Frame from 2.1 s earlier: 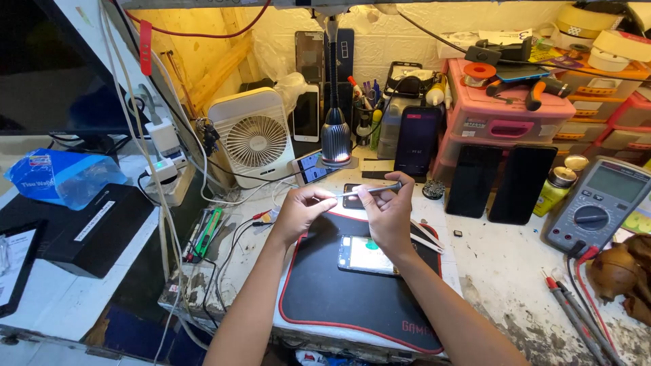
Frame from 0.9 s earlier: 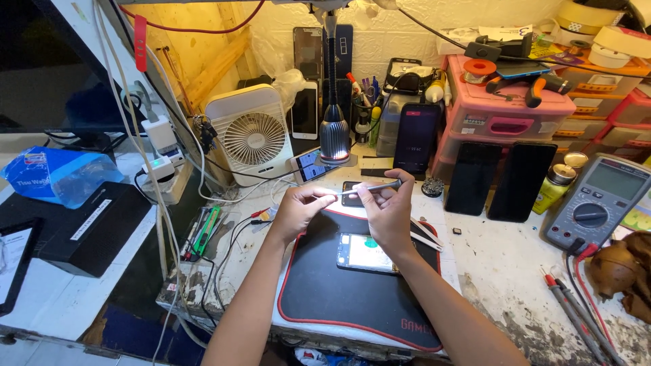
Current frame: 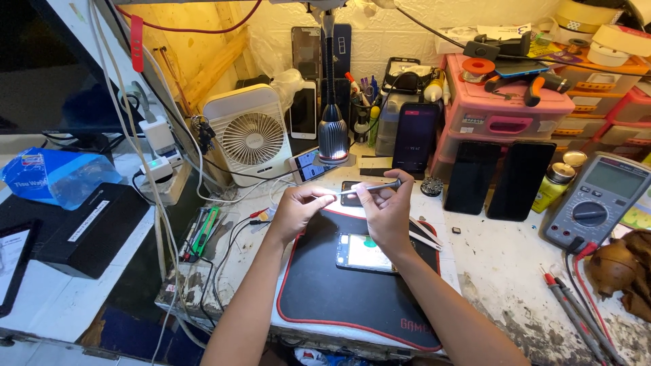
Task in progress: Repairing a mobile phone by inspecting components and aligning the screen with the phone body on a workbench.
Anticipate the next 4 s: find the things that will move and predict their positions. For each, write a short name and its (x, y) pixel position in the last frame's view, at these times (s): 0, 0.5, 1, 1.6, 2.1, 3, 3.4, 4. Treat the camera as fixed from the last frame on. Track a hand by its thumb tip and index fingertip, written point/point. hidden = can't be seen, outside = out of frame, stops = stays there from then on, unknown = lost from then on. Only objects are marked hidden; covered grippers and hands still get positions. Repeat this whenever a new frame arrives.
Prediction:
thin silver precision screwdriver: (368, 188) (368, 187) (369, 188) (337, 235) stops
left hand: (333, 197)/(336, 191) (334, 198)/(337, 191) (334, 207)/(340, 191) (318, 197)/(324, 194) stops
right hand: (357, 189)/(381, 175) (357, 189)/(382, 175) (356, 189)/(383, 173) (340, 246)/(328, 219) (339, 247)/(327, 221) (333, 241)/(326, 214) (338, 243)/(324, 219) (339, 245)/(326, 221)

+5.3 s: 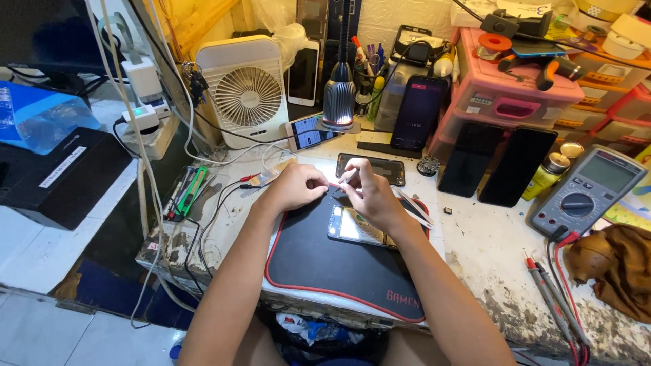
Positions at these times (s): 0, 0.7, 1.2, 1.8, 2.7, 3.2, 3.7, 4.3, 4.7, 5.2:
thin silver precision screwdriver: (346, 177) (343, 179) (347, 178) (349, 175) (348, 175) (348, 176) (352, 183) (335, 201) stops
left hand: (324, 190)/(327, 188) (325, 198)/(328, 193) (329, 198)/(330, 194) (333, 195)/(334, 190) (331, 193)/(334, 191) (331, 193)/(335, 191) (307, 176)/(326, 171) (310, 176)/(321, 177) (311, 176)/(320, 179) (324, 199)/(327, 197)
right hand: (345, 186)/(346, 169) (342, 190)/(340, 170) (342, 187)/(343, 167) (343, 187)/(344, 165) (344, 186)/(345, 164) (345, 188)/(344, 164) (349, 194)/(350, 168) (334, 213)/(325, 184) (331, 210)/(322, 183) (335, 209)/(332, 185)

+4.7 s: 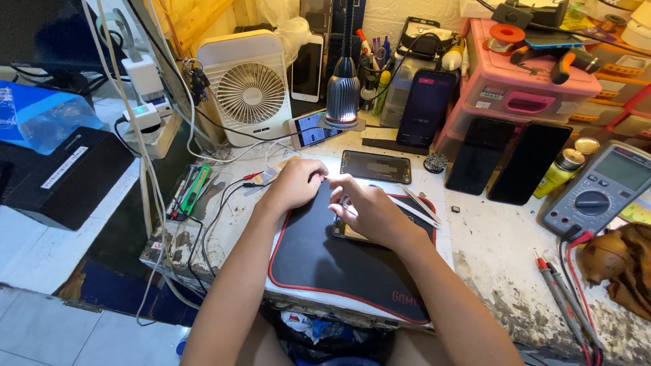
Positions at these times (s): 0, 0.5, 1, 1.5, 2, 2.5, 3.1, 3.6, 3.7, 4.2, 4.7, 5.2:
thin silver precision screwdriver: (341, 200) (344, 202) (340, 205) (338, 207) (338, 208) (339, 203) (363, 175) (361, 174) (362, 173) (345, 193) stops
left hand: (316, 174)/(325, 177) (329, 198)/(332, 195) (332, 207)/(327, 201) (332, 204)/(328, 199) (333, 203)/(326, 201) (335, 188)/(330, 192) (340, 185)/(339, 191) (342, 186)/(342, 193) (344, 187)/(344, 190) (335, 188)/(339, 185) stops
right hand: (336, 209)/(327, 182) (341, 209)/(338, 184) (336, 211)/(328, 188) (328, 213)/(320, 186) (334, 215)/(321, 191) (335, 210)/(327, 187) (354, 182)/(368, 162) (352, 183)/(366, 159) (354, 184)/(365, 160) (345, 209)/(338, 179) (341, 207)/(336, 177) (337, 200)/(338, 174)

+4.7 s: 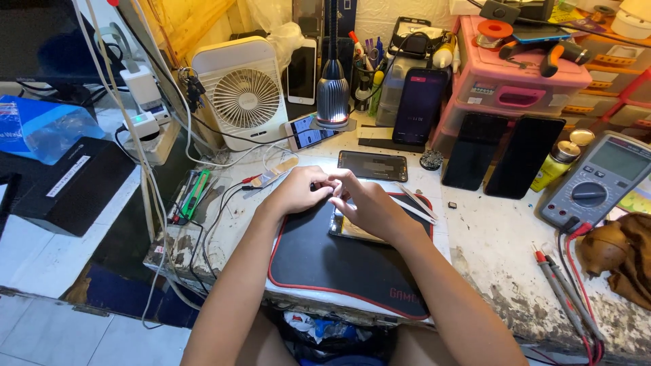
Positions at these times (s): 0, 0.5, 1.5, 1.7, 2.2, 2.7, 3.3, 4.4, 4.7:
thin silver precision screwdriver: (337, 194) (340, 191) (338, 194) (335, 194) (337, 192) (336, 194) (338, 194) (344, 177) (336, 198)
left hand: (330, 190)/(330, 189) (328, 188)/(333, 187) (334, 197)/(324, 203) (334, 200)/(330, 197) (321, 180)/(321, 186) (322, 184)/(322, 191) (326, 190)/(328, 198) (330, 194)/(331, 199) (326, 182)/(329, 187)
right hand: (335, 206)/(328, 177) (331, 199)/(330, 173) (337, 206)/(328, 177) (330, 201)/(326, 178) (337, 205)/(328, 179) (329, 204)/(323, 174) (340, 199)/(331, 176) (341, 191)/(341, 164) (335, 209)/(327, 181)

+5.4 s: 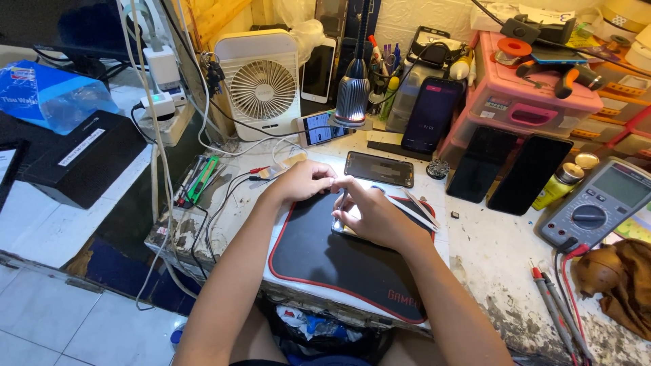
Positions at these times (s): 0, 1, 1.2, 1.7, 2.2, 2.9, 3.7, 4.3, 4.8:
thin silver precision screwdriver: (340, 205) (340, 207) (338, 208) (345, 203) (343, 203) (342, 201) (345, 199) (365, 184) (375, 181)
opened phone body with exposed internals: (364, 226) (367, 222) (367, 221) (369, 211) (372, 212) (373, 213) (369, 214) (350, 216) (357, 214)
left hand: (333, 182)/(336, 186) (333, 238)/(334, 214) (338, 239)/(339, 208) (340, 229)/(331, 206) (344, 230)/(339, 205) (337, 227)/(341, 205) (340, 228)/(337, 204) (327, 236)/(326, 199) (354, 238)/(359, 197)
right hand: (338, 218)/(328, 187) (335, 219)/(322, 185) (329, 214)/(325, 190) (340, 209)/(334, 182) (337, 209)/(332, 187) (333, 209)/(334, 188) (340, 208)/(333, 179) (357, 191)/(359, 158) (365, 182)/(371, 156)

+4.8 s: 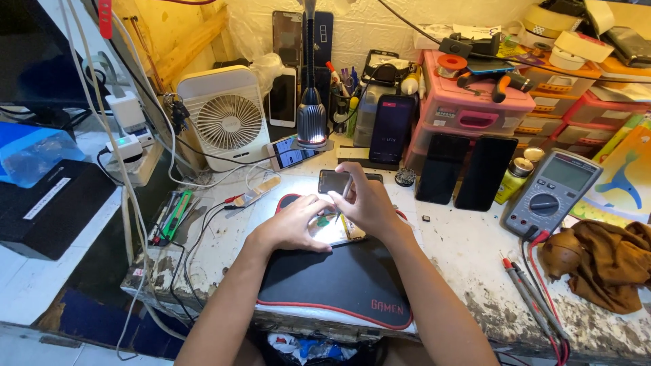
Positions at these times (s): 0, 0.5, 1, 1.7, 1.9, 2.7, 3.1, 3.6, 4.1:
thin silver precision screwdriver: (344, 195) (367, 179) (407, 208) (433, 229) stops
opened phone body with exposed internals: (332, 229) (308, 220) (307, 222) (308, 214) (301, 200) (308, 202) (297, 208) (294, 181) (299, 194)
black Vivo phone back cover: (351, 183) (351, 183) (351, 183) (351, 183) (351, 183) (343, 171) (307, 184) (295, 181) (299, 174)
left hand: (332, 252)/(333, 211) (316, 239)/(305, 201) (321, 234)/(303, 205) (318, 220)/(304, 194) (306, 196)/(299, 183) (300, 186)/(308, 184) (288, 167)/(303, 168) (286, 172)/(291, 161) (277, 159)/(298, 162)
right hand: (336, 197)/(337, 172) (359, 176)/(366, 153) (394, 201)/(391, 183) (404, 195)/(407, 187) (375, 182)/(384, 181) (371, 167)/(371, 153) (309, 205)/(309, 204) (310, 200)/(319, 195) (329, 177)/(331, 182)

